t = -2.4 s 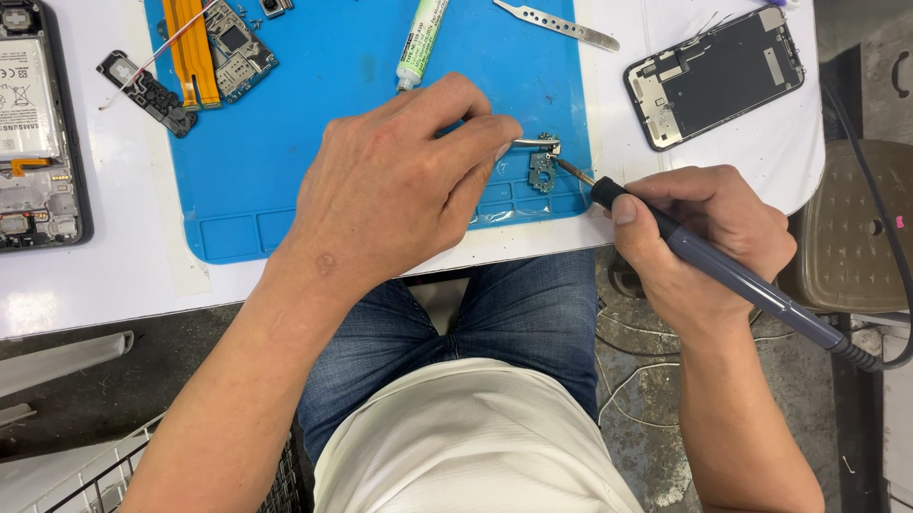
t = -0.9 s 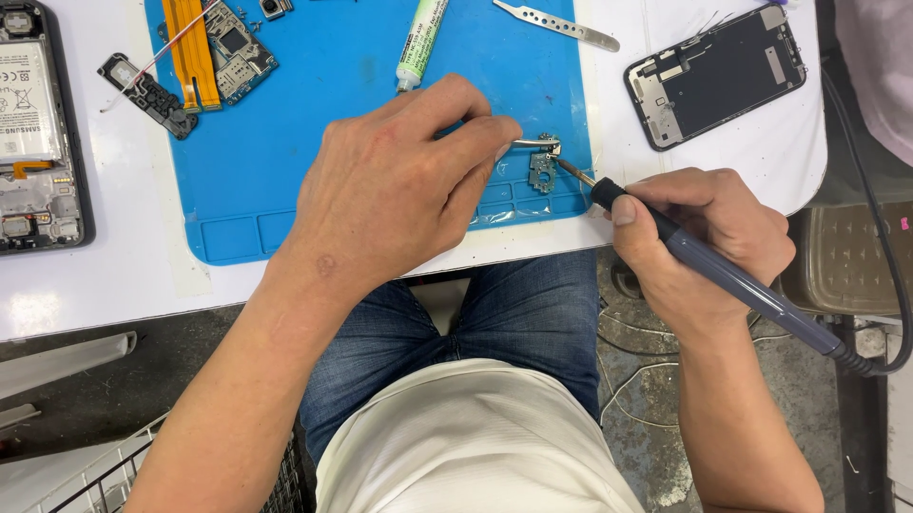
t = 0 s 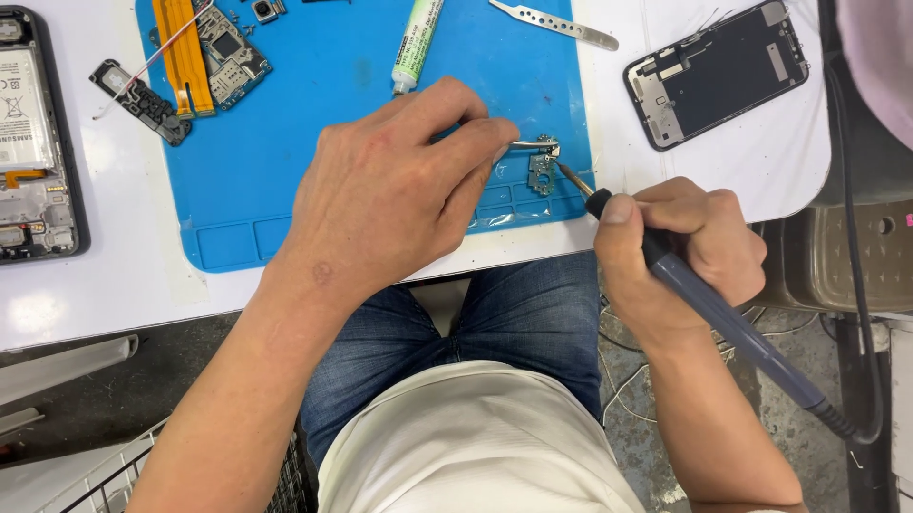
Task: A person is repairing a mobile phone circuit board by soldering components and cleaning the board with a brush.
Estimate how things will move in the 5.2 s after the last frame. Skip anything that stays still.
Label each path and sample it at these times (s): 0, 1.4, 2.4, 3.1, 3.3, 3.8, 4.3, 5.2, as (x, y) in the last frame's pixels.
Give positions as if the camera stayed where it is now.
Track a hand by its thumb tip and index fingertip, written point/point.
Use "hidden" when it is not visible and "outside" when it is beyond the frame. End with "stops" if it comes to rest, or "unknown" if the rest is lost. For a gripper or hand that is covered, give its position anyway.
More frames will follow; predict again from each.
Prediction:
grey soldering iron: (699, 295) (697, 288) (697, 286) (724, 276) (717, 274) stops
right hand: (621, 193)/(650, 224) (615, 188)/(644, 215) (615, 186)/(643, 217) (636, 185)/(659, 206) (631, 181)/(657, 206) stops

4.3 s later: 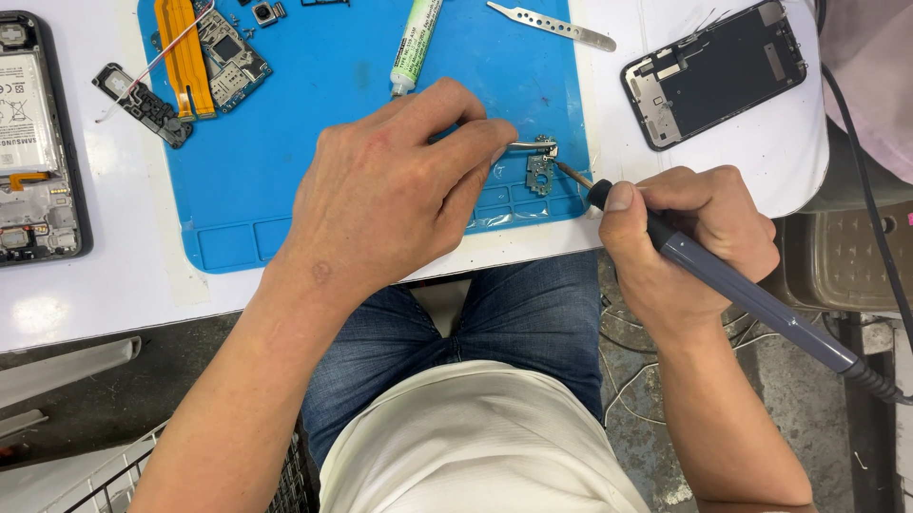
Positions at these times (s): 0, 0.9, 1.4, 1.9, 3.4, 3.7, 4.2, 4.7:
grey soldering iron: (710, 269) (713, 268) (735, 255) (736, 251) (710, 268) (710, 268) (714, 262) (723, 261)
right hand: (623, 176)/(650, 203) (626, 176)/(648, 204) (651, 156)/(664, 194) (651, 150)/(664, 189) (618, 194)/(641, 194) (615, 194)/(643, 194) (621, 187)/(643, 197) (637, 184)/(652, 195)

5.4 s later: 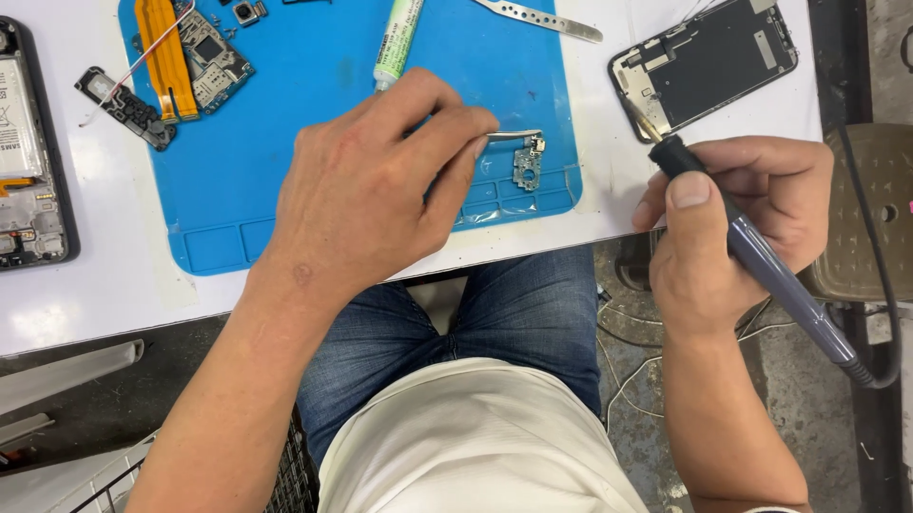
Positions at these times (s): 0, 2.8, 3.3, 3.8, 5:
grey soldering iron: (745, 239) hidden outside hidden hidden
pointed metal tweezers: (502, 135) (485, 120) (494, 125) (492, 123) (566, 46)
left hand: (480, 131)/(488, 127) (441, 129)/(436, 130) (466, 142)/(469, 121) (461, 138)/(466, 112) (497, 29)/(522, 28)

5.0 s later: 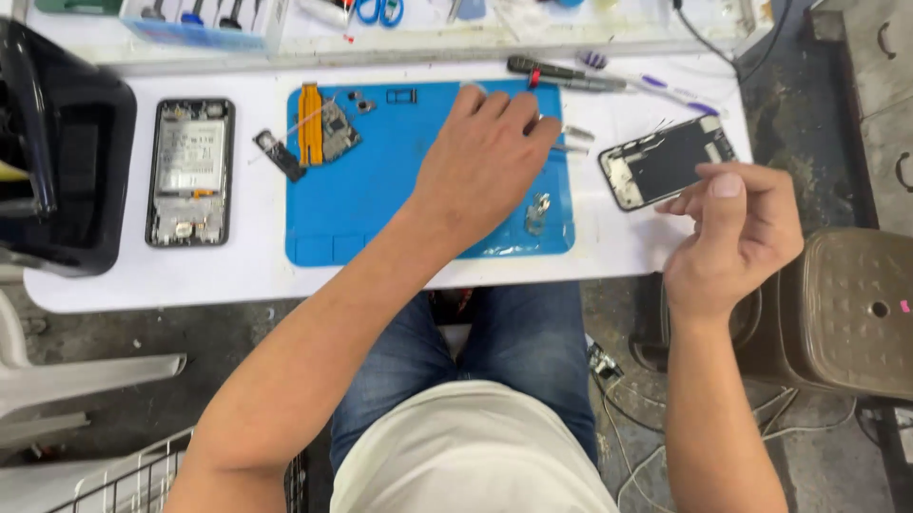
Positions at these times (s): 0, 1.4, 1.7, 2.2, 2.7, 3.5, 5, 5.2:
pointed metal tweezers: (564, 148) (517, 148) stops
small blue-green circuit board: (536, 214) (543, 212) (531, 202) (457, 212) stops
green flux syringe: (472, 90) (472, 90) (472, 90) (472, 90) (457, 109) outside (424, 8) (424, 8)
white and purple toothbrush: (652, 84) (652, 84) (652, 84) (633, 81) (610, 36) (563, 167) outside outside
left hand: (516, 135)/(533, 135) (545, 224)/(540, 195) (519, 211)/(534, 198) (430, 155)/(423, 131) (467, 123)/(434, 105) outside outside outside
right hand: (730, 179)/(706, 180) (676, 176)/(669, 173) (663, 170)/(659, 165) (640, 81)/(632, 69) (598, 64)/(616, 34) (565, 188)/(560, 160) outside outside

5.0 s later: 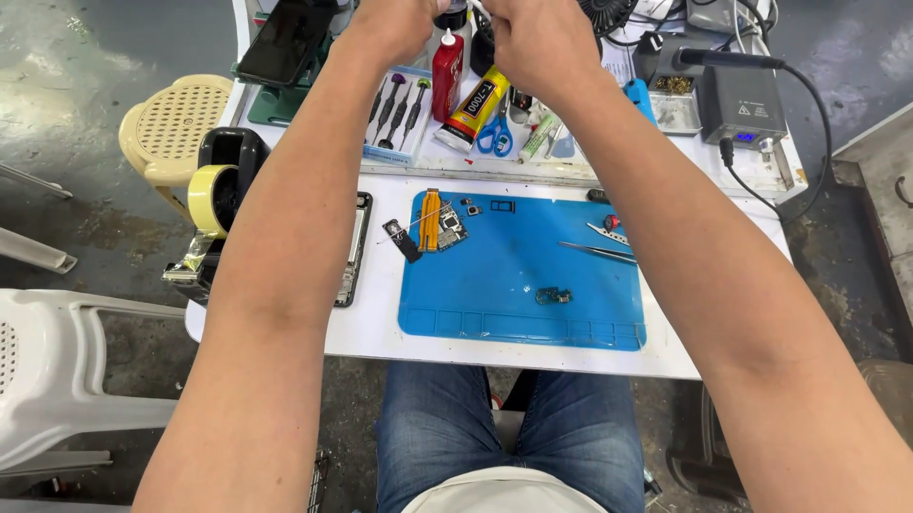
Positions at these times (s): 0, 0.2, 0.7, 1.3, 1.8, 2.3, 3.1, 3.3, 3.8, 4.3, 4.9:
small blue-green circuit board: (553, 295) (553, 295) (553, 295) (560, 288) (556, 296) (579, 302) (848, 387) (832, 386) (834, 388) (839, 383) (846, 379)
white and purple toothbrush: (485, 14) (480, 19) (510, 12) (740, 305) (865, 458) (880, 497) outside outside (875, 434) outside outside
left hand: (431, 30)/outside (447, 3)/outside outside (556, 313)/(554, 286) (561, 302)/(563, 284) (592, 315)/(593, 301) (858, 392)/(871, 385) (845, 392)/(858, 383) (846, 392)/(855, 384) (858, 387)/(870, 379) (863, 385)/(870, 376)
right hand: (503, 19)/(504, 39) (503, 22)/(490, 27) (523, 10)/(505, 9) (756, 318)/(731, 321) (862, 466)/(873, 457) (875, 500)/(880, 491) outside outside (886, 433)/(881, 440) outside outside

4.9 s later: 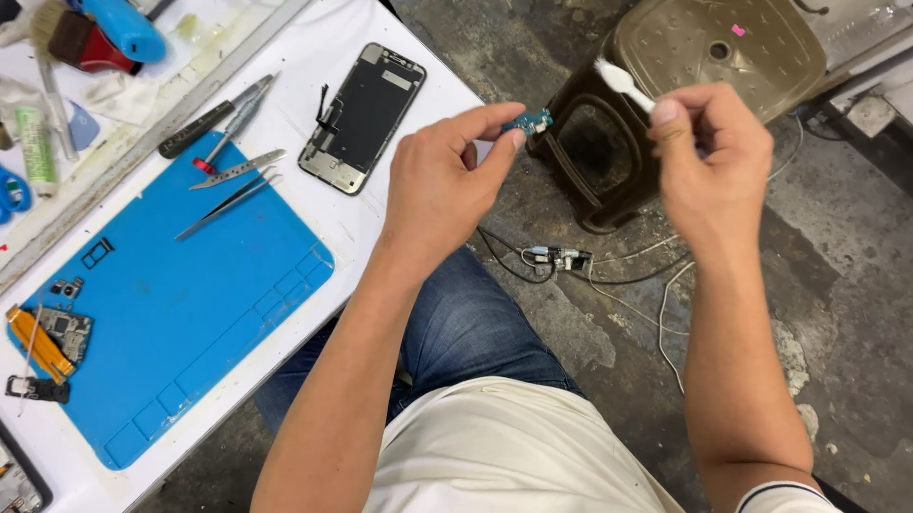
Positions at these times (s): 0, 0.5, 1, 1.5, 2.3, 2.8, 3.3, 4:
small blue-green circuit board: (529, 123) (532, 117) (532, 126) (530, 119) (529, 121) (516, 106) (255, 277) (254, 280)
white and purple toothbrush: (651, 107) (564, 161) (554, 171) (561, 172) (568, 161) (561, 168) (443, 118) outside
left hand: (513, 137)/(525, 113) (512, 132)/(519, 117) (509, 129)/(518, 115) (507, 128)/(516, 115) (507, 134)/(519, 111) (486, 125)/(498, 104) (205, 306)/(211, 284) outside
right hand: (659, 106)/(655, 119) (572, 156)/(568, 167) (570, 164)/(562, 173) (572, 169)/(565, 182) (581, 163)/(573, 175) (578, 166)/(575, 176) (455, 128)/(455, 126) outside

